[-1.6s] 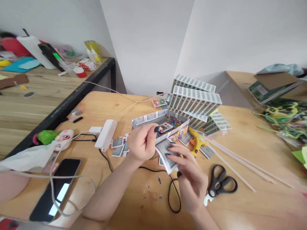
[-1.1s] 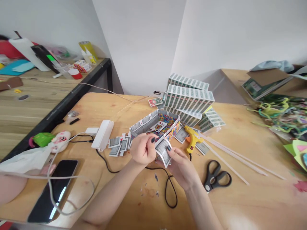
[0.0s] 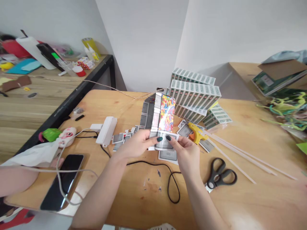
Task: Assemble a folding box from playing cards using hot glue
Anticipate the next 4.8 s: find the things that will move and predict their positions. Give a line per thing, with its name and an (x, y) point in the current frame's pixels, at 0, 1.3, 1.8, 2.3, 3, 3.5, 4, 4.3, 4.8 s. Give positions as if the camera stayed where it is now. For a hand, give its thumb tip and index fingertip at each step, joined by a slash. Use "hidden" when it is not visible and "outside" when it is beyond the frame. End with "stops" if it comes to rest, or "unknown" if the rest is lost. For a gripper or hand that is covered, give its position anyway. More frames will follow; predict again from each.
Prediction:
colorful playing-card box: (160, 120) (164, 106) (160, 108) (161, 107) (157, 109) (160, 108) (162, 108) (160, 109) (159, 108)
left hand: (161, 139)/(157, 144) (162, 121)/(164, 123) (163, 118)/(165, 125) (166, 121)/(166, 124) (176, 131)/(175, 123) (176, 137)/(175, 126) (175, 131)/(174, 127) (168, 122)/(164, 133) (166, 121)/(167, 120)
right hand: (168, 136)/(169, 139) (176, 124)/(177, 128) (175, 119)/(178, 124) (177, 120)/(179, 125) (178, 121)/(180, 125) (179, 120)/(181, 125) (181, 120)/(182, 125) (177, 121)/(178, 128) (176, 123)/(176, 128)

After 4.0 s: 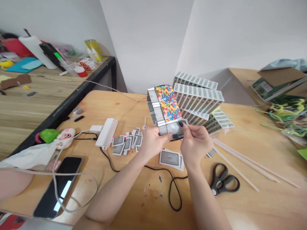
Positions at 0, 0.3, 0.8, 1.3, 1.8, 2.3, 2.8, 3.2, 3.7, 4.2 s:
colorful playing-card box: (166, 111) (163, 112) (162, 111) (161, 113) (161, 113) (165, 112) (174, 116) (182, 113) (193, 111) (195, 113)
left hand: (179, 135)/(176, 131) (171, 126)/(166, 136) (169, 125)/(169, 124) (168, 122)/(165, 131) (177, 133)/(176, 127) (170, 138)/(171, 129) (158, 135)/(166, 125) (158, 123)/(159, 114) (161, 123)/(167, 119) (165, 129)/(166, 116)
right hand: (184, 123)/(185, 129) (180, 125)/(180, 132) (179, 127)/(179, 131) (181, 126)/(181, 130) (186, 125)/(185, 125) (185, 128)/(189, 114) (191, 124)/(183, 123) (191, 122)/(188, 116) (198, 121)/(203, 110) (201, 123)/(203, 111)

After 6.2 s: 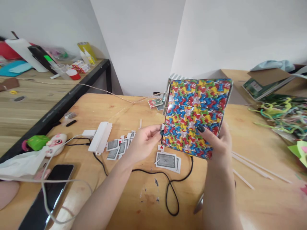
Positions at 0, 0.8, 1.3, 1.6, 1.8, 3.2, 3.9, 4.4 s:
left hand: (168, 133)/(172, 128) (161, 131)/(167, 128) (163, 135)/(169, 132) (162, 133)/(167, 136) (161, 132)/(165, 132) (164, 133)/(164, 123) (160, 132)/(161, 127) (161, 146)/(167, 126)
right hand: (200, 127)/(210, 109) (201, 126)/(210, 113) (200, 128)/(208, 114) (195, 134)/(215, 112) (194, 136)/(217, 110) (202, 126)/(219, 114) (206, 126)/(210, 113) (204, 130)/(203, 119)

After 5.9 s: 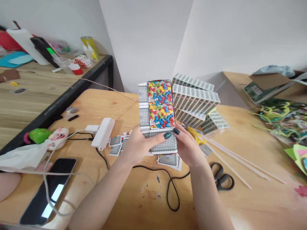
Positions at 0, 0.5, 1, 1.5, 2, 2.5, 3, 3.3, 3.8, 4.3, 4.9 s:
colorful playing-card box: (158, 115) (153, 109) (155, 111) (161, 106) (160, 104) (161, 101) (165, 100) (165, 100) (168, 102) (168, 103) (170, 106)
left hand: (168, 134)/(168, 124) (163, 127)/(163, 125) (172, 140)/(175, 133) (168, 137)/(168, 138) (166, 134)/(164, 142) (165, 135)/(158, 148) (164, 135)/(159, 147) (164, 135)/(161, 145) (164, 136)/(163, 145) stops
right hand: (173, 129)/(165, 118) (175, 132)/(172, 129) (177, 131)/(180, 124) (183, 129)/(185, 127) (182, 130)/(186, 128) (185, 131)/(187, 129) (184, 131)/(188, 132) (183, 129)/(189, 132) (185, 130)/(188, 131) (186, 132)/(187, 132) (185, 132)/(187, 134)

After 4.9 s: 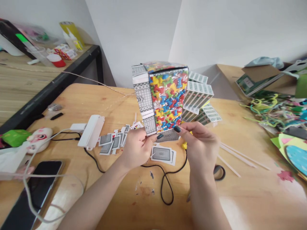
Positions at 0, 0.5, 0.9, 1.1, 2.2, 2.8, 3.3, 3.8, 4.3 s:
colorful playing-card box: (161, 100) (150, 106) (144, 102) (143, 101) (150, 104) (154, 103) (148, 106) (142, 105) (154, 113)
left hand: (156, 134)/(157, 142) (156, 126)/(153, 120) (149, 125)/(149, 121) (148, 126)/(148, 125) (153, 130)/(152, 135) (159, 128)/(160, 123) (159, 132)/(157, 121) (158, 134)/(157, 123) (161, 145)/(161, 137)
right hand: (178, 127)/(179, 129) (175, 126)/(173, 127) (174, 128)/(169, 124) (172, 128)/(167, 124) (170, 128)/(169, 129) (172, 128)/(172, 128) (170, 125)/(170, 120) (164, 128)/(167, 116) (165, 134)/(173, 107)

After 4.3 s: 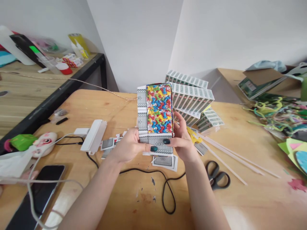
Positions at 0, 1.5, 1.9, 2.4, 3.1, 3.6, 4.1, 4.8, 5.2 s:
colorful playing-card box: (155, 118) (159, 115) (159, 114) (153, 114) (157, 113) (157, 116) (164, 126) (169, 125) (169, 125)
left hand: (162, 150)/(163, 142) (161, 139)/(164, 131) (163, 139)/(164, 133) (151, 127)/(149, 140) (144, 130)/(134, 143) (144, 124)/(142, 137) (147, 127)/(145, 139) (151, 129)/(150, 145) (155, 131)/(149, 143)
right hand: (166, 139)/(174, 112) (166, 138)/(178, 118) (169, 132)/(181, 121) (163, 140)/(169, 116) (164, 134)/(168, 112) (163, 142)/(169, 115) (168, 128)/(172, 114) unknown

